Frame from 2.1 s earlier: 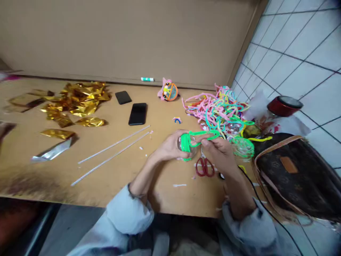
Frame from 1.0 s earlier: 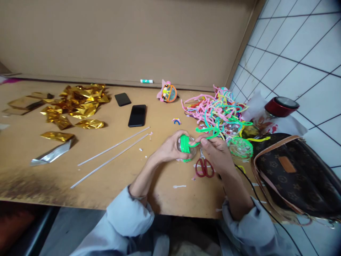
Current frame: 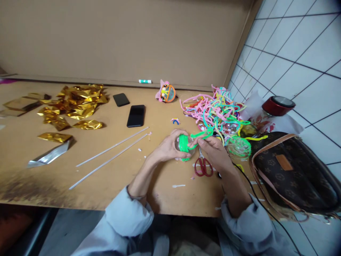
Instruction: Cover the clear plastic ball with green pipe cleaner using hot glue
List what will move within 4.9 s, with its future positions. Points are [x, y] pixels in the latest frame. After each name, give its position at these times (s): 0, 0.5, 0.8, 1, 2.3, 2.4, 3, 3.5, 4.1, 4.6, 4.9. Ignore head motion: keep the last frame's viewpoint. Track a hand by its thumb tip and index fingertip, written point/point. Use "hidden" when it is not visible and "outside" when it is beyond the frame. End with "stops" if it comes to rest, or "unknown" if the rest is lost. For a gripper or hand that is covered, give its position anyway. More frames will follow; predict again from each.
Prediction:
left hand: [190, 157]/[188, 137] [192, 154]/[188, 134] [191, 154]/[188, 134] [191, 154]/[188, 136] [191, 154]/[190, 139] [191, 153]/[190, 140] [190, 153]/[189, 142] [192, 155]/[188, 142] [190, 163]/[189, 140] stops

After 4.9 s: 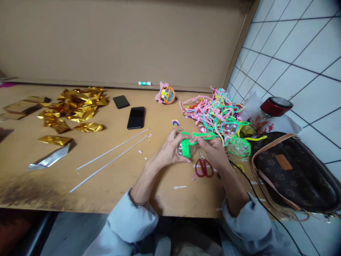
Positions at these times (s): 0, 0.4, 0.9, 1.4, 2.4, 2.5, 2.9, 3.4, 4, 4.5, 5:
green pipe cleaner: [208, 137] [188, 164] [186, 171] [188, 174] [188, 175] [187, 175] [187, 173] [183, 142] [201, 146] [201, 147] [198, 152]
left hand: [192, 165]/[191, 139] [188, 160]/[188, 139] [190, 163]/[190, 142] [188, 162]/[190, 144] [187, 163]/[190, 143] [187, 163]/[190, 143] [187, 163]/[191, 143] [190, 160]/[188, 140] stops
right hand: [197, 138]/[193, 144] [193, 147]/[192, 144] [201, 133]/[195, 134] [198, 134]/[190, 137] [197, 136]/[189, 138] [197, 136]/[189, 138] [199, 134]/[190, 133] [200, 133]/[192, 132] [190, 143]/[190, 143] [194, 141]/[191, 144] [193, 142]/[190, 145]

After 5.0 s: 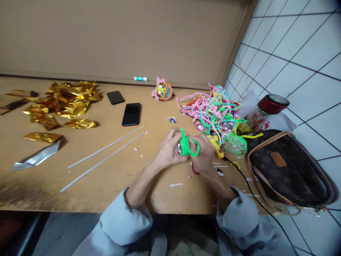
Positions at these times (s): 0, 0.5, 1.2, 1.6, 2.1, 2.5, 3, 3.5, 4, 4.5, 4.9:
green pipe cleaner: [196, 149] [197, 147] [196, 148] [193, 151] [194, 148] [194, 143] [203, 137] [203, 136] [179, 136] [186, 138] [189, 160]
right hand: [190, 140]/[187, 143] [191, 139]/[188, 141] [191, 138]/[188, 138] [190, 140]/[184, 138] [190, 140]/[187, 141] [192, 140]/[187, 141] [197, 140]/[195, 140] [195, 140]/[193, 139] [191, 142]/[193, 135] [200, 131]/[195, 145] [183, 153]/[180, 163]

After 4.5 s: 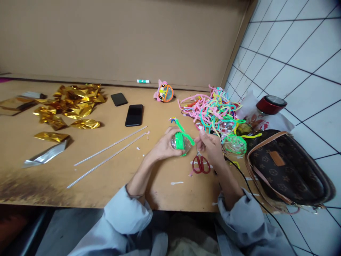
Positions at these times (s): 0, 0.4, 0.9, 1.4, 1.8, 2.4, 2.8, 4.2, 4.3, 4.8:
green pipe cleaner: [187, 137] [189, 158] [190, 160] [187, 159] [185, 159] [180, 165] [186, 165] [169, 147] [162, 146] [159, 138]
yellow hot glue gun: [213, 143] [213, 143] [213, 143] [213, 143] [213, 143] [213, 143] [213, 143] [207, 140] [207, 139] [211, 128]
left hand: [183, 152]/[183, 134] [187, 155]/[186, 136] [187, 154]/[185, 135] [185, 152]/[184, 134] [186, 152]/[184, 135] [185, 152]/[184, 134] [185, 152]/[183, 133] [180, 144]/[177, 128] [179, 144]/[177, 129] [181, 146]/[179, 132]
right hand: [200, 130]/[195, 144] [183, 151]/[180, 161] [184, 158]/[173, 162] [184, 170]/[175, 168] [184, 172]/[183, 178] [177, 189]/[158, 194] [178, 190]/[177, 212] [205, 141]/[214, 144] [205, 143]/[214, 145] [210, 134]/[215, 129]

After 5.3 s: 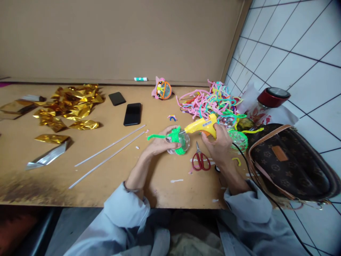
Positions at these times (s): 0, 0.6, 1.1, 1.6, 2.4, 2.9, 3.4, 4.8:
right hand: [204, 132]/[208, 126] [204, 132]/[209, 126] [205, 132]/[209, 127] [205, 132]/[208, 127] [206, 132]/[208, 129] [207, 132]/[208, 130] [206, 133]/[208, 129] [206, 131]/[211, 132]

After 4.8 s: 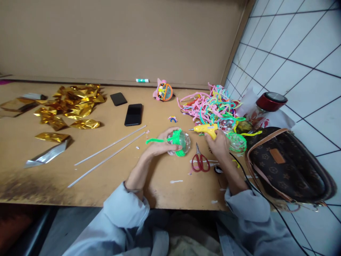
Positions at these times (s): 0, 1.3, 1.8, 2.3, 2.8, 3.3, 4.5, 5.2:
green pipe cleaner: [159, 141] [209, 148] [212, 147] [213, 143] [212, 142] [211, 144] stops
left hand: [181, 148]/[181, 131] [188, 155]/[188, 136] [188, 155]/[189, 137] [188, 153]/[190, 137] [189, 153]/[190, 137] [188, 153]/[190, 138] [189, 154]/[192, 135] [189, 154]/[191, 137]
right hand: [206, 133]/[211, 134] [198, 141]/[193, 140] [198, 143]/[192, 141] [198, 140]/[195, 140] [197, 140]/[193, 140] [195, 142]/[191, 143] stops

